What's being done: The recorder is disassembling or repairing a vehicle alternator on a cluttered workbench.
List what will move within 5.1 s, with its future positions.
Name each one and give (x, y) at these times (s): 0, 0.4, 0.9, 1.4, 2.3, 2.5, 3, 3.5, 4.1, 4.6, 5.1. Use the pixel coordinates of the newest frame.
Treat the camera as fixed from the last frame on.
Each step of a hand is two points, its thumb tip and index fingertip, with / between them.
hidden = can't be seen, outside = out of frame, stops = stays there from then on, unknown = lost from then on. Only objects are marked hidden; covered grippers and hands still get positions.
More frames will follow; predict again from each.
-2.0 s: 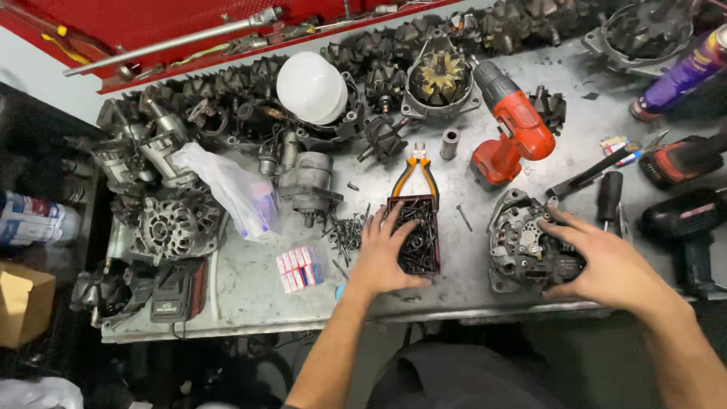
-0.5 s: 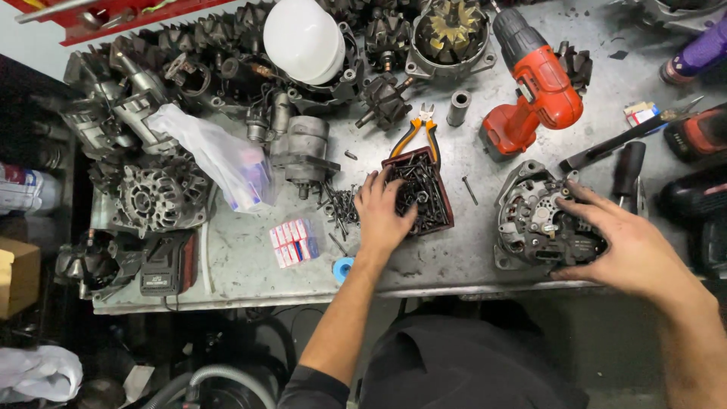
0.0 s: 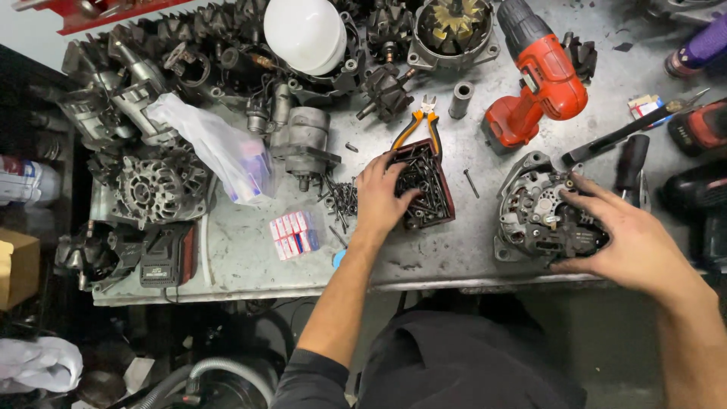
left hand: (419, 193)/(404, 165) (431, 234)/(429, 192) (430, 207)/(422, 181) (418, 210)/(422, 183) (420, 194)/(415, 187) (428, 194)/(424, 189) (407, 176)/(403, 174) (415, 191)/(410, 145) (416, 207)/(416, 145) (415, 202)/(417, 146) (413, 185)/(412, 142)

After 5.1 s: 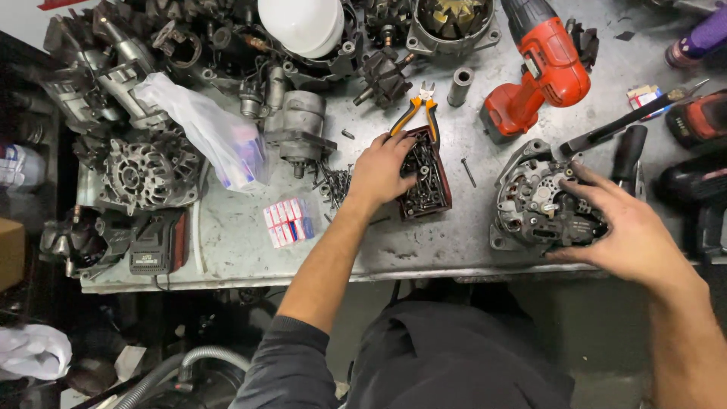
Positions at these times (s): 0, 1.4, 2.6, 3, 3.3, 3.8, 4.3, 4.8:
small screw: hidden hidden (530, 273) (602, 237) (593, 229) hidden hidden hidden
left hand: (410, 180)/(411, 136) (414, 196)/(407, 194) (520, 274)/(521, 264) (575, 269)/(588, 187) (567, 260)/(582, 200) (567, 257)/(575, 201) (568, 253)/(572, 212) (573, 253)/(563, 220)
right hand: (560, 262)/(565, 184) (556, 263)/(564, 185) (542, 287)/(540, 273) (608, 248)/(608, 248) (597, 237)/(601, 238) (593, 235)/(605, 233) (586, 233)/(602, 228) (615, 219)/(615, 208)

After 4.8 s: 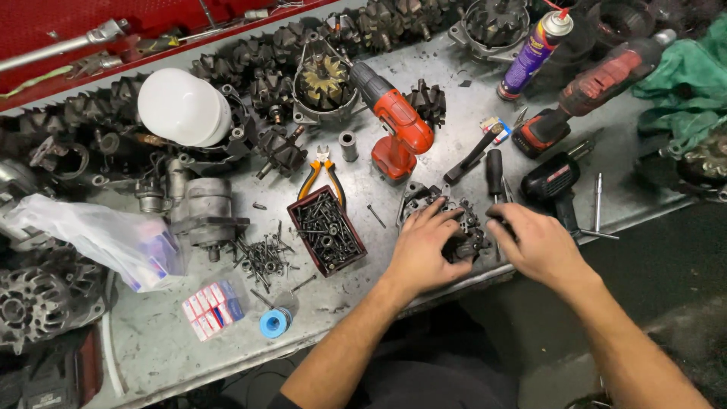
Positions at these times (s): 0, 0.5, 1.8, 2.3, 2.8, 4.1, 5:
left hand: (473, 262)/(458, 236) (474, 264)/(459, 237) (473, 262)/(458, 234) (474, 265)/(458, 236) (475, 264)/(458, 235) (476, 262)/(460, 235) (481, 268)/(465, 216)
right hand: (494, 226)/(492, 217) (484, 243)/(482, 234) (481, 237)/(480, 231) (488, 229)/(486, 222) (483, 240)/(489, 234) (486, 241)/(492, 234) (494, 247)/(489, 235)

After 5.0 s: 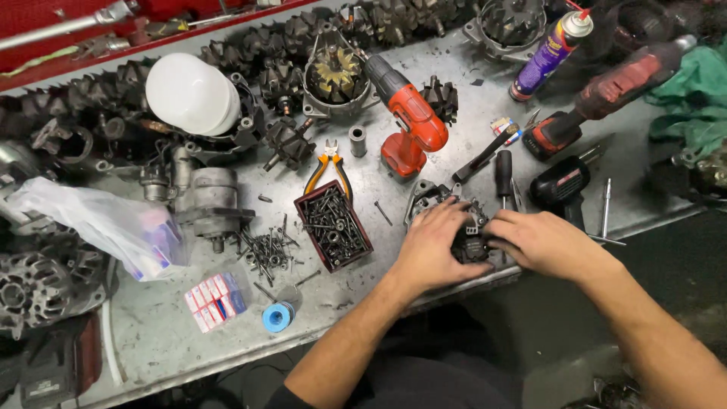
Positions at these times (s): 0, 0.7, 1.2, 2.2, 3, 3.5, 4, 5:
red cordless drill: (412, 118) (434, 110) (618, 204) (614, 266) (615, 242) (582, 336) (537, 344) (551, 349)
alternator with exposed rectifier: (449, 225) (459, 246) (459, 246) (452, 236) (449, 232) (447, 224) stops
left hand: (484, 268)/(471, 216) (426, 57)/(419, 64) (502, 200)/(488, 178) (449, 287)/(445, 206) (461, 282)/(436, 205) (451, 189)/(513, 206) (545, 326)/(512, 301) (562, 305)/(533, 284)
right hand: (498, 247)/(493, 236) (522, 245)/(534, 210) (579, 242)/(590, 204) (605, 301)/(590, 274) (615, 282)/(608, 255) (551, 347)/(559, 297) (552, 319)/(530, 304) unknown

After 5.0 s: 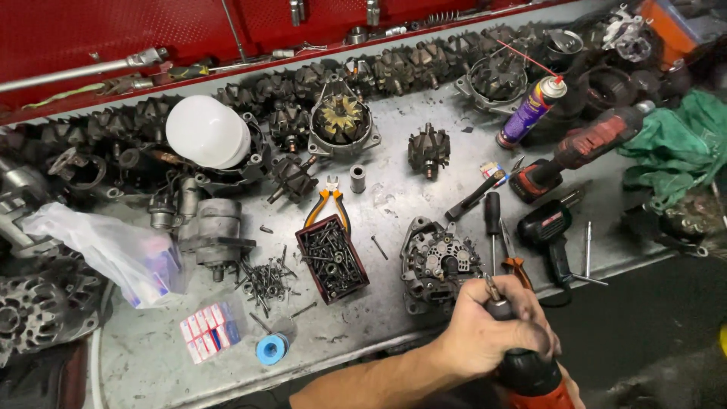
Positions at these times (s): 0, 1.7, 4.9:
red cordless drill: (534, 382) (546, 392) (535, 401)
left hand: (542, 341)/(516, 321) (540, 330)/(530, 296) outside/(548, 395)

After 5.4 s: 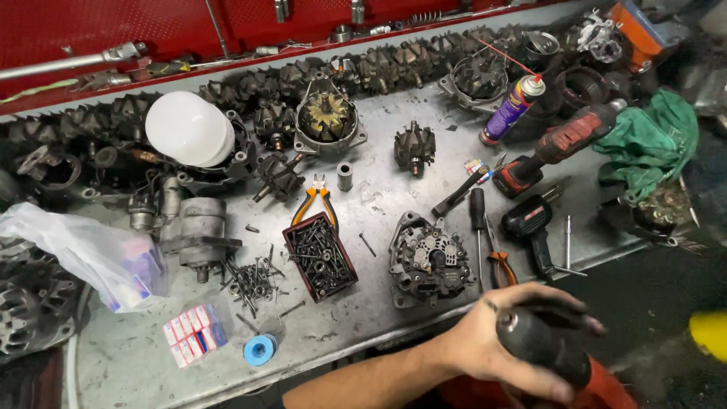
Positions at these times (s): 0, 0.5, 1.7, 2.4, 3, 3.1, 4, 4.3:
red cordless drill: (568, 375) (591, 358) (579, 381) (547, 287) (523, 276) (524, 276) (531, 271) (526, 264)
left hand: (554, 388)/(579, 324) (586, 303)/(588, 307) (559, 320)/(550, 321) (421, 301)/(414, 274) (423, 299)/(416, 274) (423, 299)/(415, 275) (442, 302)/(441, 233) (445, 288)/(440, 235)

